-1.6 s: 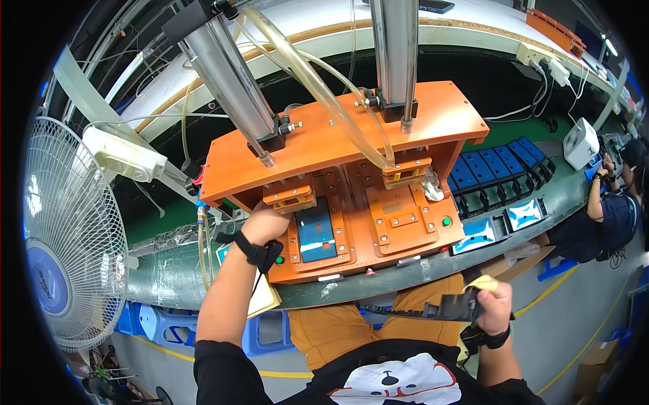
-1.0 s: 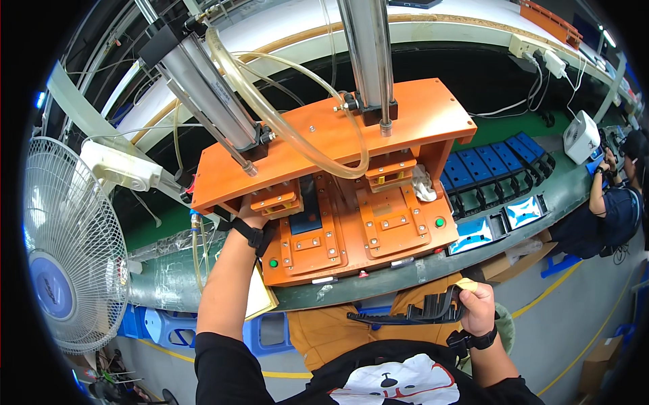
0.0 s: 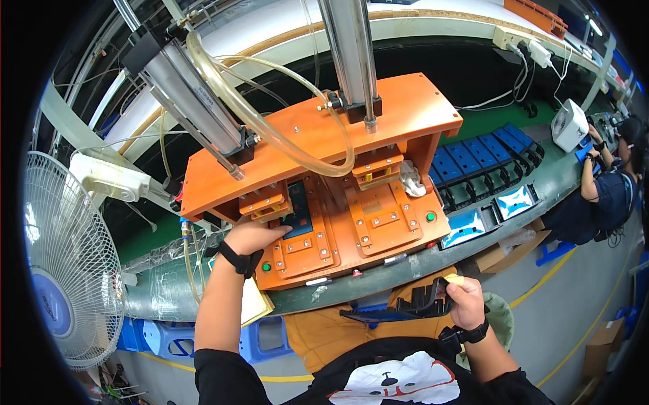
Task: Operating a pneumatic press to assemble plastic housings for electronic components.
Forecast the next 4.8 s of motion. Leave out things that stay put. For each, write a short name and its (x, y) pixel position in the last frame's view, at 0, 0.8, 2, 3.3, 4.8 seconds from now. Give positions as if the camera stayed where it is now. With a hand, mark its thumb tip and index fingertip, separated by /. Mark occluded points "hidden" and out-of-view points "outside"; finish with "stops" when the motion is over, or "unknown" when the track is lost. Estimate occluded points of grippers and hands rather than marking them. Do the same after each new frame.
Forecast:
black plastic housing with blue face: (402, 308) (346, 324) (568, 195) (551, 175) (551, 175)
left hand: (291, 229)/(282, 208) (311, 343)/(317, 339) (266, 269)/(250, 250) (260, 273)/(249, 251) (253, 277)/(255, 260)
right hand: (450, 284)/(438, 284) (375, 324)/(370, 316) (573, 221)/(571, 218) (526, 201)/(527, 197) (452, 214)/(444, 203)

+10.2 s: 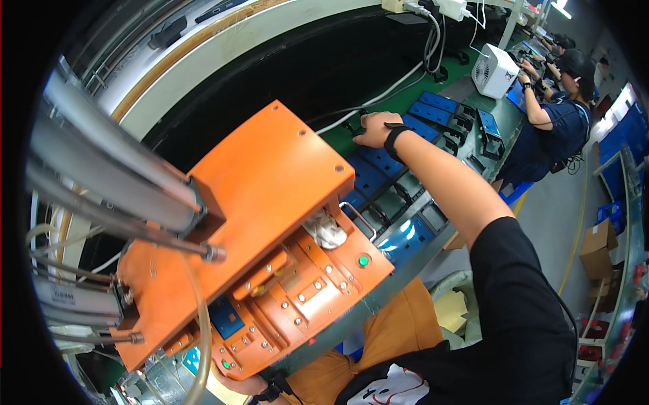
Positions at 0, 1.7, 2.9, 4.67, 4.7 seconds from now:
black plastic housing: (357, 126) (287, 360) (233, 339) stops
left hand: (217, 379)/(211, 356) outside/(306, 386) (258, 360)/(233, 329) (232, 391)/(231, 386) (230, 392)/(229, 387)
right hand: (357, 140)/(368, 127) (335, 376)/(303, 365) (345, 352)/(330, 348) (345, 367)/(331, 361) (344, 368)/(331, 362)

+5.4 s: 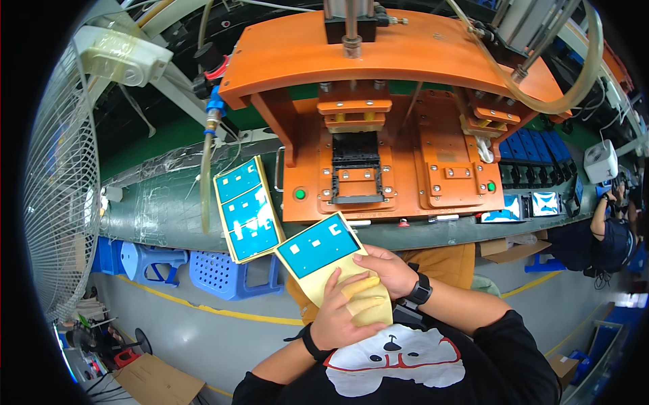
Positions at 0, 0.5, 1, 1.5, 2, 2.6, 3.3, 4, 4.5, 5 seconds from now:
black plastic housing: (356, 165) (356, 165) (356, 165) (356, 165) (356, 165) (470, 205) (433, 284) (430, 279) (430, 270) (410, 262)
blue adhesive film: (318, 245) (360, 236) (340, 254) (356, 259) (371, 263) (350, 211) (344, 144) (346, 140) (349, 141) (355, 145)
yellow backing sheet: (337, 275) (377, 275) (453, 259) (465, 325) hidden hidden hidden hidden hidden hidden
left hand: (382, 320)/(379, 297) (376, 275)/(373, 257) (315, 256)/(320, 246) (379, 276)/(382, 269) (371, 279)/(375, 270) (321, 197)/(325, 187) (321, 111)/(323, 89) (330, 116)/(332, 91) (340, 144)/(338, 120) (293, 216)/(294, 203)
right hand: (354, 256)/(336, 253) (369, 271)/(384, 268) (460, 268)/(456, 266) (479, 330)/(472, 336) (401, 228)/(410, 196) (540, 194)/(537, 188) (498, 252)/(482, 257) (491, 249)/(478, 257) (493, 246)/(483, 254) (468, 247)/(460, 247)

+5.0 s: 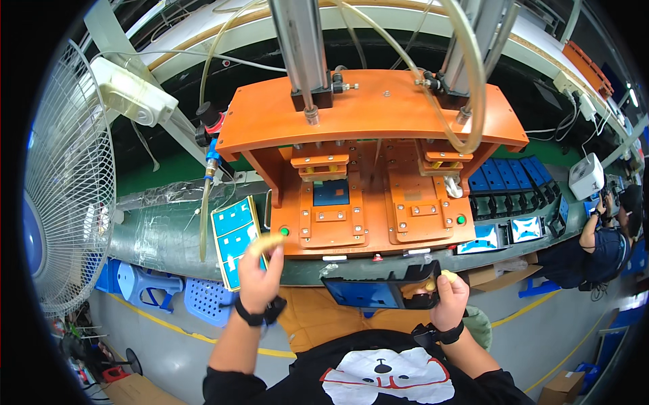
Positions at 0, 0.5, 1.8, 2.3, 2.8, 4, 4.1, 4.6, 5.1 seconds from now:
black plastic housing: (380, 291) (291, 305) (194, 221) (192, 226) stops
black plastic housing: hidden hidden hidden hidden hidden (466, 268) (425, 271) (355, 232) (331, 209)
left hand: (278, 250)/(280, 238) (258, 305)/(298, 292) (189, 228)/(179, 216) (266, 247)/(268, 237) (281, 231)/(278, 208) (305, 265)/(305, 244) (348, 313)/(341, 275) (337, 294)/(343, 253) (314, 244)/(325, 204)
right hand: (439, 276)/(432, 277) (326, 328)/(322, 314) (394, 303)/(391, 293) (494, 189)/(494, 184) (441, 145)/(458, 134) (457, 332)/(444, 283) (433, 337)/(404, 289) (384, 277)/(343, 258) (389, 294)/(379, 282)

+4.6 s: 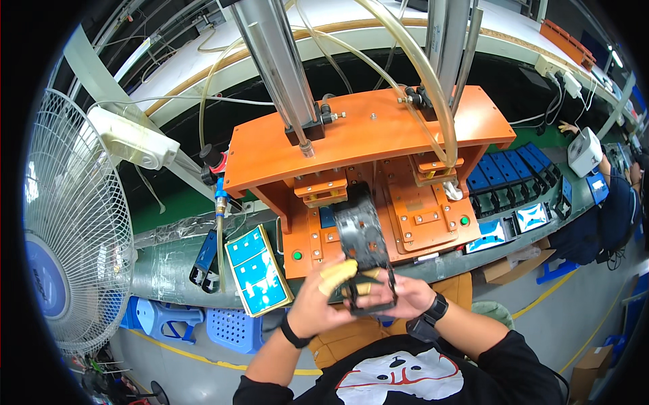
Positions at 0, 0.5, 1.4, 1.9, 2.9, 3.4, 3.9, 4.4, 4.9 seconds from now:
black plastic housing: (363, 248) (338, 229) (341, 231) (341, 231) (341, 231) (357, 232) (476, 284) (448, 295) (438, 291)
blue adhesive film: (265, 294) (265, 294) (265, 294) (265, 294) (236, 326) (340, 283) (331, 216) (329, 207) (332, 205)
left hand: (354, 308)/(354, 269) (326, 263)/(333, 225) (288, 288)/(270, 270) (293, 298)/(278, 286) (238, 345)/(233, 334) (314, 266)/(311, 243) (313, 194)/(312, 177) (306, 180)/(309, 164) (318, 196)/(321, 178)
right hand: (396, 286)/(356, 274) (405, 301)/(393, 291) (368, 315)/(360, 304) (318, 321)/(311, 310) (342, 286)/(336, 267) (395, 240)/(395, 231) (530, 272)/(530, 261) (507, 272)/(495, 266) (498, 268)/(487, 262)

